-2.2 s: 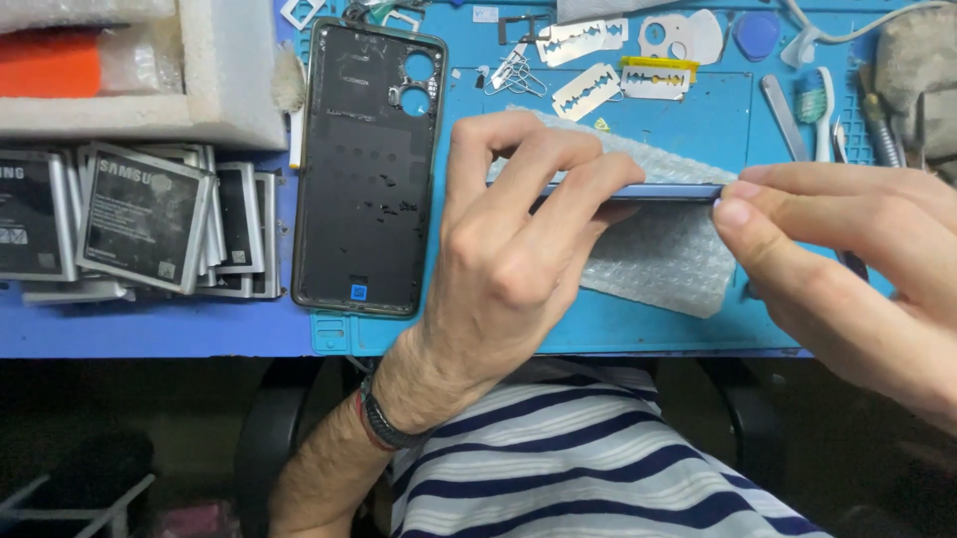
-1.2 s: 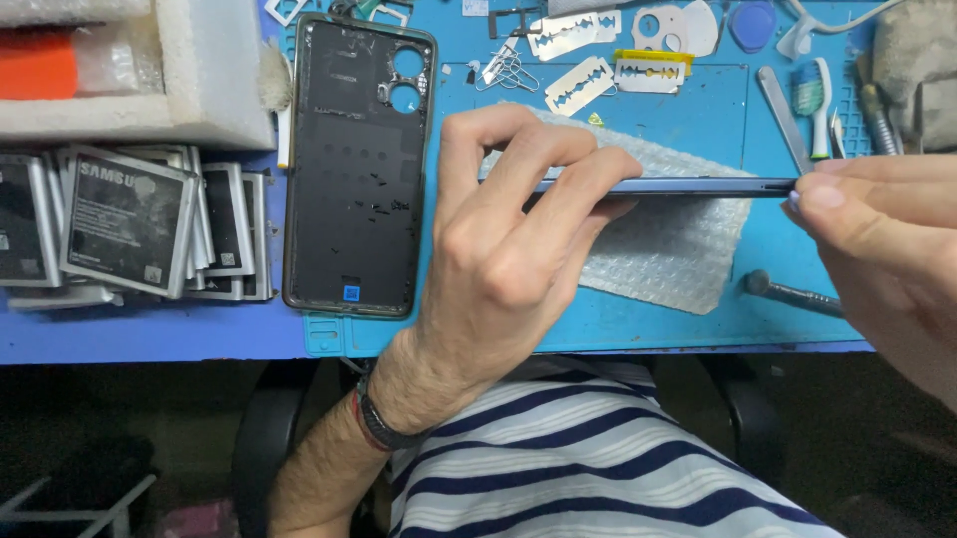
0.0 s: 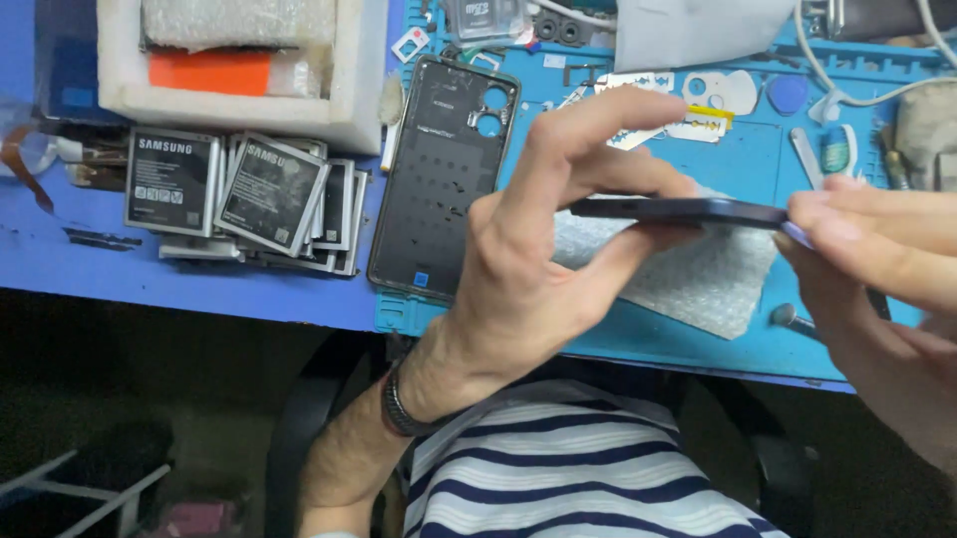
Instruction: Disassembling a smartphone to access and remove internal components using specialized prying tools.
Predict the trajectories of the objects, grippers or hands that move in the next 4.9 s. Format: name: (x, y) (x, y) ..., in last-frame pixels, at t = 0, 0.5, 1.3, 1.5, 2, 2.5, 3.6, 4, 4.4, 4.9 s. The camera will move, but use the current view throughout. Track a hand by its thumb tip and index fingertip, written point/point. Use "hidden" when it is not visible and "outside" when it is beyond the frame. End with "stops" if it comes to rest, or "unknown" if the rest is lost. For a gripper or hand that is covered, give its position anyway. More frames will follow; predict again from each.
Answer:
blue smartphone with back cover removed: (680, 212) outside (909, 191) (896, 192) (895, 194) (822, 195) (741, 259) (742, 249) (769, 249) (772, 246)
lavender plastic prying pick: (797, 235) outside outside outside outside (863, 228) (861, 283) outside (866, 259) (851, 271)
left hand: (690, 225)/(665, 121) outside outside outside/(947, 161) (944, 215)/(951, 170) (823, 290)/(867, 107) (896, 274)/(828, 251) (901, 275)/(842, 229) (888, 264)/(824, 240) (867, 262)/(820, 237)
right hand: (794, 264)/(821, 224) (929, 265)/outside (939, 212)/outside (942, 207)/outside (950, 222)/outside (938, 294)/(883, 238) (849, 276)/(887, 299) (936, 280)/outside (842, 255)/(902, 254) (833, 262)/(871, 267)

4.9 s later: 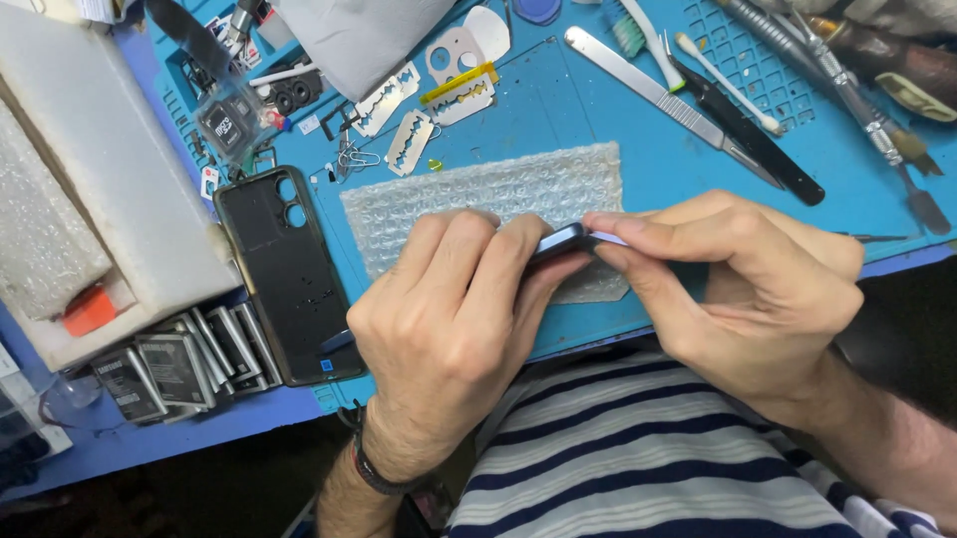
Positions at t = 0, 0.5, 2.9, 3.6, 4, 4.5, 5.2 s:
blue smartphone with back cover removed: (456, 288) (453, 297) (465, 282) (404, 328) (389, 338) (378, 347) (346, 368)
left hand: (581, 245)/(532, 232) (579, 253)/(539, 233) (327, 330)/(276, 326) (403, 344)/(276, 318) (412, 339)/(283, 320) (410, 340)/(289, 320) (361, 376)/(314, 319)
right hand: (592, 231)/(620, 227) (585, 234)/(618, 237) (616, 209)/(671, 231) (506, 319)/(451, 301) (457, 328)/(414, 328) (435, 333)/(384, 343) (379, 376)/(342, 377)

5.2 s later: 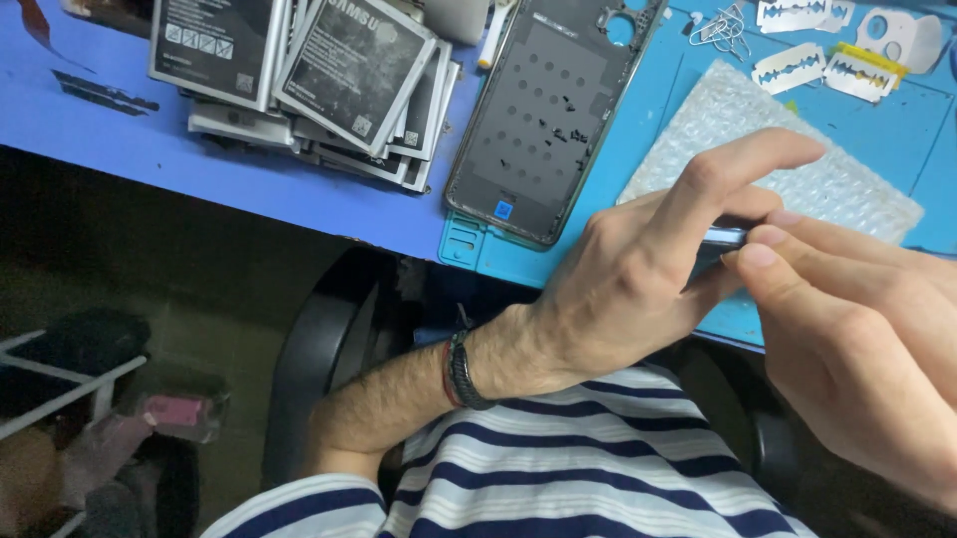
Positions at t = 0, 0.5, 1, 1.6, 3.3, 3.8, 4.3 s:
blue smartphone with back cover removed: (725, 238) (759, 252) (795, 267) (939, 289) hidden hidden (774, 256)
left hand: (783, 258)/(800, 167) (772, 252)/(810, 154) (795, 293)/(789, 142) (895, 275)/(938, 301) unknown
right hand: (772, 269)/(747, 245) (753, 305)/(705, 255) (915, 282)/(911, 227) (856, 407)/(943, 195) unknown

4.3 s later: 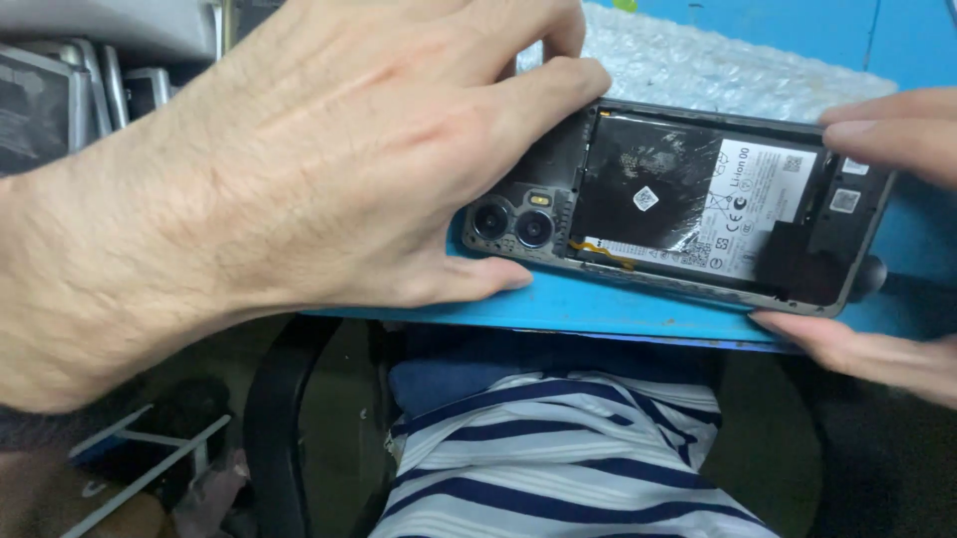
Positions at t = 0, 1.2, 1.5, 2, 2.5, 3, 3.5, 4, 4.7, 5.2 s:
blue smartphone with back cover removed: (676, 205) (675, 175) (673, 151) outside hidden hidden hidden hidden hidden hidden
left hand: (525, 261)/(561, 80) (518, 234)/(579, 41) unknown
right hand: (886, 195)/(822, 130) (776, 302)/(857, 118) (748, 307)/(852, 89) (762, 258)/(844, 23) unknown

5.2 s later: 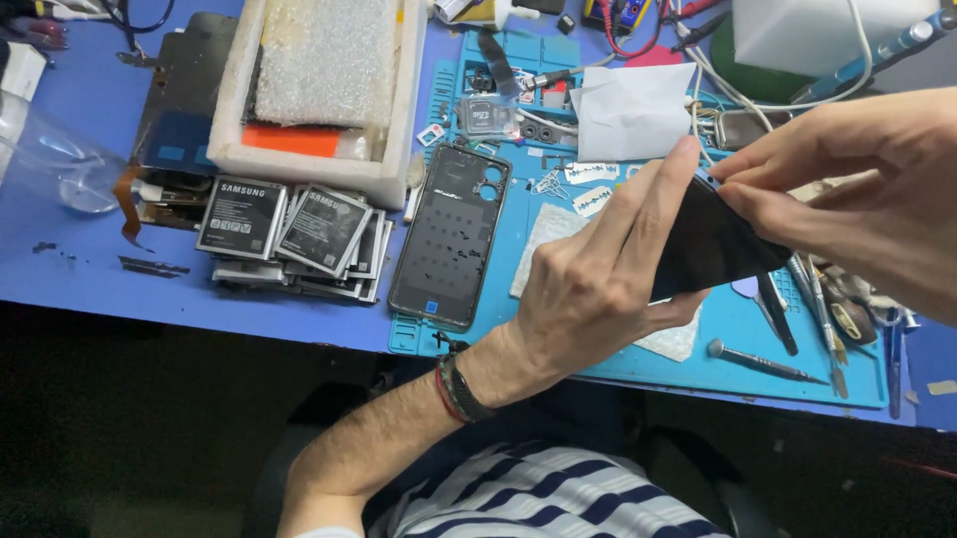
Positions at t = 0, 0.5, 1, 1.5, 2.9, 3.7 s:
blue smartphone with back cover removed: (706, 242) (714, 243) (709, 259) (660, 280) (750, 216) (639, 278)
left hand: (720, 253)/(683, 160) (721, 267)/(665, 161) (687, 242)/(715, 214) (676, 263)/(699, 255) (745, 312)/(720, 158) (557, 278)/(510, 176)
right hand: (731, 205)/(721, 192) (726, 191)/(720, 171) (828, 255)/(833, 249) (742, 308)/(749, 307) (774, 337)/(764, 211) (693, 344)/(694, 241)

